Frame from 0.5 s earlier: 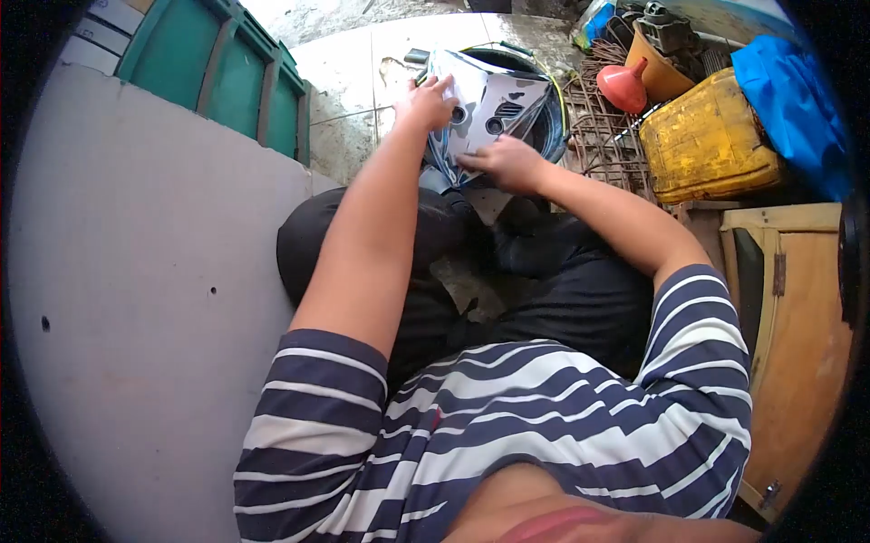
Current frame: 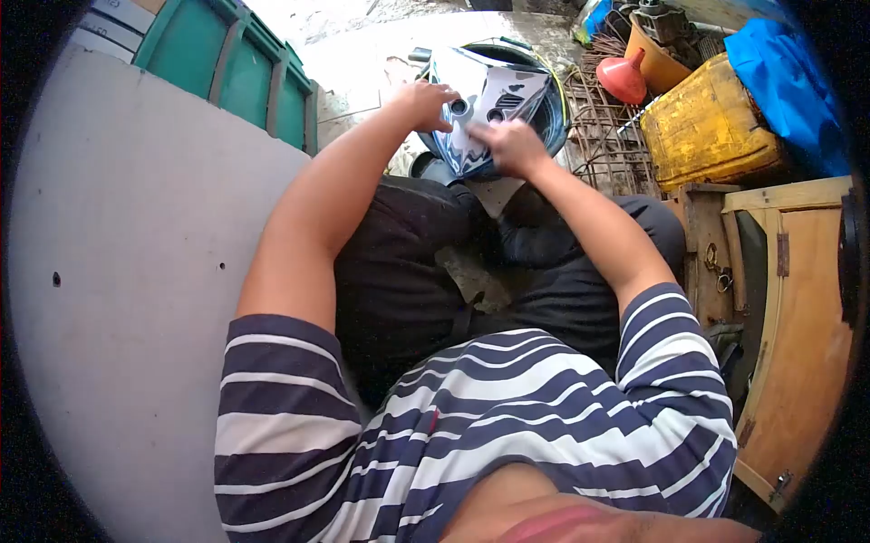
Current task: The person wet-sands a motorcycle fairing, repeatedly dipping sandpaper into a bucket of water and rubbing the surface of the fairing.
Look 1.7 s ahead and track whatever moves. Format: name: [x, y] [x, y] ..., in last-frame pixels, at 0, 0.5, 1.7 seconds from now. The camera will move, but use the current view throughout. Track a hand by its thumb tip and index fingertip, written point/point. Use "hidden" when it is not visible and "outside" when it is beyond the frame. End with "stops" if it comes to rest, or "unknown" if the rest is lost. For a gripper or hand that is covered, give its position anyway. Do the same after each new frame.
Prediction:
small piece of sandpaper: [473, 129] [497, 121] [523, 123]
left hand: [446, 134]/[463, 95] [443, 137]/[468, 98] [468, 153]/[485, 91]
right hand: [486, 142]/[463, 126] [504, 145]/[489, 120] [519, 142]/[518, 126]

